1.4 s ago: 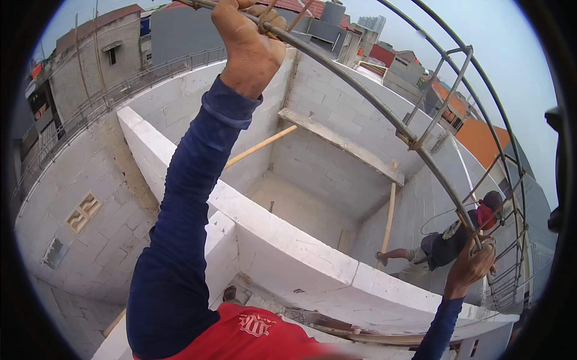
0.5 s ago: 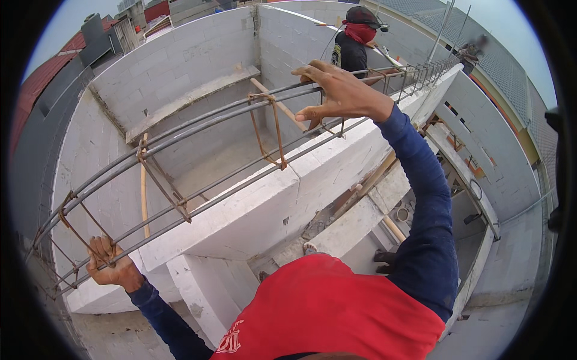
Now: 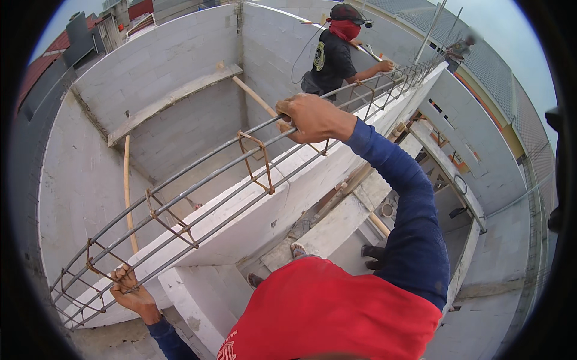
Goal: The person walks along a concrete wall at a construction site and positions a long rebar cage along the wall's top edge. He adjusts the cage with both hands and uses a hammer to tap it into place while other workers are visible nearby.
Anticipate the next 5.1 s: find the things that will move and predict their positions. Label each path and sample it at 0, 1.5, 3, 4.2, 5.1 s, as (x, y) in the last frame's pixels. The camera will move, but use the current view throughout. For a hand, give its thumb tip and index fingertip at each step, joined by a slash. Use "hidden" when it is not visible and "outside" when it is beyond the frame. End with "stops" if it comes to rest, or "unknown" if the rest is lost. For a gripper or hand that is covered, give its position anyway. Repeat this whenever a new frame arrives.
long rebar cage: (257, 164) (142, 245) (180, 223) (189, 224) (174, 240)
left hand: (116, 280)/(117, 275) (88, 281)/(104, 281) (121, 320)/(118, 318) unknown
right hand: (282, 128)/(290, 118) (226, 185)/(221, 170) (229, 196)/(225, 171) (219, 213)/(216, 191) (225, 209)/(217, 188)

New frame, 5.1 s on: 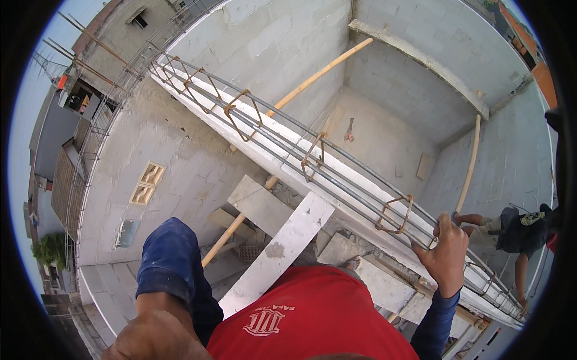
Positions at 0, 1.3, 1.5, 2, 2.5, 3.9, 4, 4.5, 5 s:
long rebar cage: (361, 193) (345, 161) (353, 154) (331, 168) (312, 156) (330, 162) (330, 163) (396, 205) (426, 223)
right hand: (418, 244)/(439, 232) (433, 244)/(454, 210) (440, 247)/(463, 211) (416, 236)/(443, 233) (408, 224)/(434, 220) (407, 228)/(428, 201) (417, 230)/(434, 197) (438, 252)/(461, 226) (440, 261)/(467, 225)

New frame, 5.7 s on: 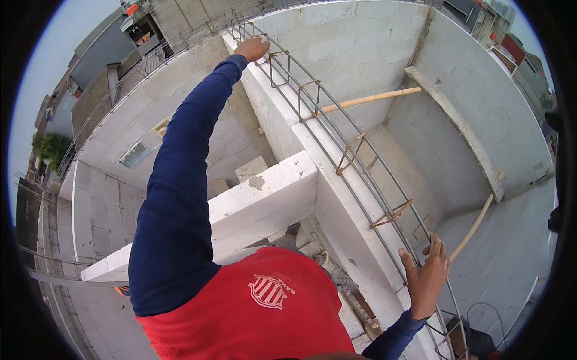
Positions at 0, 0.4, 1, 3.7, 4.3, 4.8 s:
long rebar cage: (370, 180) (362, 167) (352, 161) (391, 191) stops
left hand: (266, 46)/(259, 45) (259, 34)/(246, 30) (292, 57)/(300, 58) (304, 59)/(301, 61) stops
right hand: (403, 256)/(433, 240) (399, 254)/(429, 247) (393, 265)/(427, 255) (488, 15)/outside unknown

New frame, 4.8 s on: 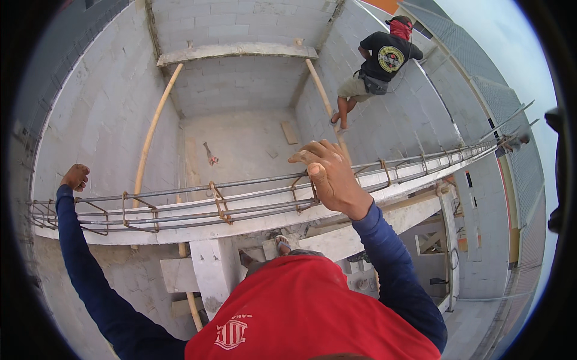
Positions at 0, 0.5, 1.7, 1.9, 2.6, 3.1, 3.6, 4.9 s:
long rebar cage: (293, 193) (293, 193) (185, 219) (187, 218) (190, 215) (190, 211) (189, 218) (341, 187)
left hand: (86, 170)/(86, 174) (85, 159)/(81, 160) (67, 182)/(66, 171) (66, 187)/(65, 172) (65, 185)/(64, 171) (68, 186)/(65, 171) (66, 186)/(65, 173) (238, 150)/(234, 111)
right hand: (308, 166)/(297, 162) (301, 158)/(299, 162) (351, 165)/(353, 150) (350, 204)/(350, 194) (353, 172)/(334, 162) (341, 165)/(329, 147) (339, 181)/(329, 155) (332, 197)/(308, 200)

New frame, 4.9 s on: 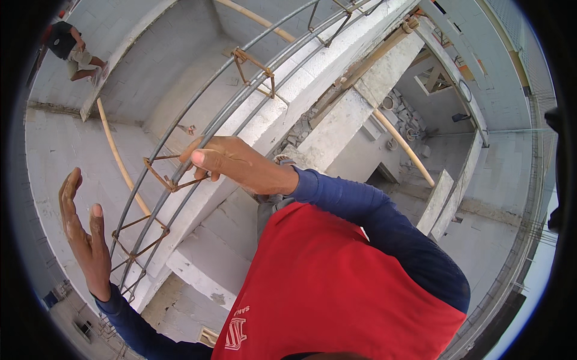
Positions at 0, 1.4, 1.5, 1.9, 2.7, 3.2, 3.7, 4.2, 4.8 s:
long rebar cage: (203, 135) (353, 35) (354, 37) (317, 27) (263, 67) (173, 280) (173, 280) (147, 181) (143, 169)
hammer with rebar handle: hidden outside outside outside outside (61, 98) (179, 337) (167, 340) (143, 331)
left hand: (96, 205)/(76, 176) (342, 35)/outside (342, 31)/(298, 7) (328, 38)/(294, 21) (342, 13)/outside (189, 236)/(152, 226) (162, 315)/(166, 306) (163, 338)/(163, 335) (138, 329)/(139, 328)
right hand: (199, 157)/(194, 169) outside outside outside outside outside (192, 314)/(179, 313) (147, 217)/(117, 223) (227, 82)/(193, 51)

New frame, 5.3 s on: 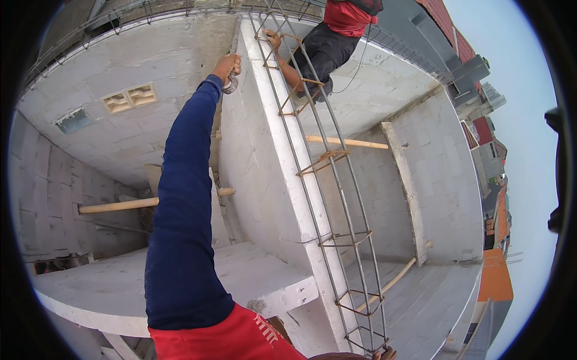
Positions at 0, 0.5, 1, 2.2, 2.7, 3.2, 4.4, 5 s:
hammer with rebar handle: (233, 63) (222, 70) (214, 76) (237, 53) (215, 72) (209, 52) (220, 35) (227, 44)
left hand: (238, 53)/(241, 56) (225, 66)/(226, 71) (216, 77)/(210, 79) (243, 50)/(244, 56) (220, 67)/(216, 70) (216, 42)/(217, 47) (222, 33)/(224, 32) (228, 42)/(231, 41)
right hand: (379, 359)/(397, 353) outside outside outside/(388, 355) outside/(390, 355) outside/(390, 356) outside/(389, 356) outside/(385, 357)

